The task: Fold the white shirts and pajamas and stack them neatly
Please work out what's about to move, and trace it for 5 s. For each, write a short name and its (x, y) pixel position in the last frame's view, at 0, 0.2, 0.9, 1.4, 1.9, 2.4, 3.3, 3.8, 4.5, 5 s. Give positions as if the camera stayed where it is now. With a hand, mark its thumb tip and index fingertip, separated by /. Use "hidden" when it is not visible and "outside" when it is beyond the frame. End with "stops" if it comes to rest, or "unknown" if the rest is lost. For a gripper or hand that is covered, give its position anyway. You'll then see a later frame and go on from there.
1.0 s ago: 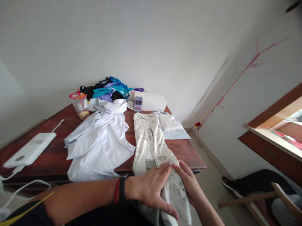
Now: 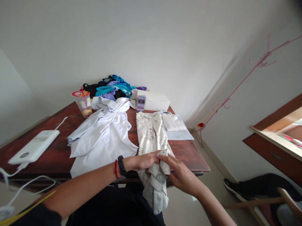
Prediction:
cream cartoon-print pajama top: (153, 149) (153, 148) (153, 150) (154, 151) (158, 161) (160, 161) (157, 148) (157, 149) stops
left hand: (163, 165)/(173, 160) (165, 163)/(170, 163) (149, 194)/(142, 194) (141, 180)/(151, 174) (144, 201)/(153, 186) (147, 189)/(150, 191) (149, 163)/(147, 156) (140, 146)/(142, 145) (155, 153)/(148, 146) (153, 149)/(150, 150)
right hand: (171, 173)/(156, 156) (170, 166)/(156, 156) (165, 144)/(167, 147) (174, 146)/(174, 149) (191, 169)/(191, 167) (189, 186)/(188, 183) (173, 147)/(170, 148) (172, 148)/(170, 146) (166, 155)/(168, 151) (169, 144)/(172, 146)

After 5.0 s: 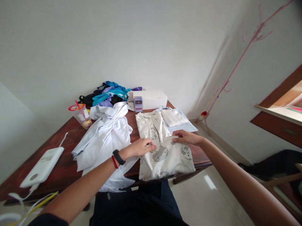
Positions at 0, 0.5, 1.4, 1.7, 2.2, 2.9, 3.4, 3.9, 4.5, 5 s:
cream cartoon-print pajama top: (161, 149) (161, 148) (161, 148) (161, 146) (163, 165) (159, 154) (158, 154) (158, 153) (160, 151) (160, 154)
left hand: (156, 148)/(154, 150) (155, 163)/(152, 158) (155, 158)/(158, 146) (159, 156)/(163, 158) outside (148, 128)/(153, 126) (147, 134)/(140, 135) (148, 138)/(142, 137) (151, 128)/(151, 129) (150, 131)/(150, 129)
right hand: (172, 141)/(176, 142) (173, 151)/(170, 147) (169, 145)/(168, 147) (168, 153)/(165, 150) outside (158, 127)/(161, 128) (156, 131)/(159, 131) (158, 133)/(161, 133) (160, 125)/(161, 128) (159, 127)/(160, 130)

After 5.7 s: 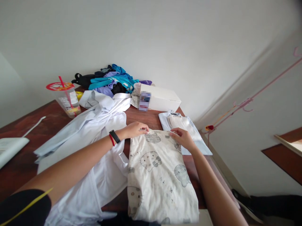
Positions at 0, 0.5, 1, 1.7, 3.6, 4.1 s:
left hand: (149, 132)/(150, 132) (146, 127)/(145, 124) (129, 224)/(126, 187) (148, 203)/(141, 174) unknown
right hand: (170, 133)/(170, 132) (171, 133)/(172, 131) (188, 174)/(185, 159) (191, 196)/(186, 172) (169, 139)/(167, 140) (171, 139)/(172, 142)

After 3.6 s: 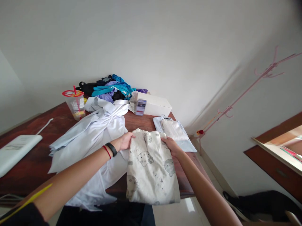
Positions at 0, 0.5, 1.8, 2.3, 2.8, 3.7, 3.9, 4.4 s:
cream cartoon-print pajama top: (152, 166) (152, 168) (153, 169) (153, 169) (153, 169) (157, 167) (164, 156) (171, 156)
right hand: (161, 137)/(160, 139) (163, 138)/(164, 141) (163, 139)/(166, 140) (161, 144)/(164, 150) (164, 145)/(162, 143) (172, 148)/(168, 144) (179, 142)/(176, 137) (186, 142)/(182, 138)

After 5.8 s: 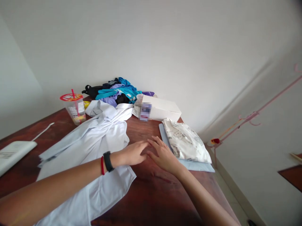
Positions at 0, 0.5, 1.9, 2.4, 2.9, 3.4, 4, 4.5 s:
left hand: (148, 154)/(154, 148) (136, 161)/(137, 159) (136, 166)/(140, 158) (134, 154)/(139, 159) (135, 153)/(139, 152) (135, 153)/(140, 151) (132, 155)/(139, 154) (133, 156)/(138, 155)
right hand: (149, 153)/(147, 141) (134, 153)/(134, 154) (136, 157)/(137, 158) (137, 156)/(136, 155) (137, 158)/(135, 157) stops

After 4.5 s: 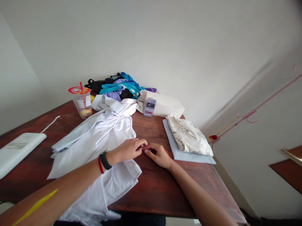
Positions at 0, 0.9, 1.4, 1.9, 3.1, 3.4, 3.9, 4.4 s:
white collared shirt: (98, 148) (103, 162) (105, 161) (112, 149) (132, 152) (137, 162) (132, 169) (132, 170)
left hand: (141, 149)/(147, 147) (127, 135)/(120, 122) (128, 130)/(131, 125) (154, 177)/(160, 173) (159, 225)/(163, 216) (136, 130)/(138, 128) (134, 139)/(137, 134) (134, 140)/(136, 135)
right hand: (145, 151)/(143, 151) (145, 151)/(143, 152) (145, 151)/(143, 152) (158, 136)/(150, 133) (154, 173)/(145, 169) (160, 186)/(152, 184) (159, 181)/(155, 182) (158, 180)/(159, 180)

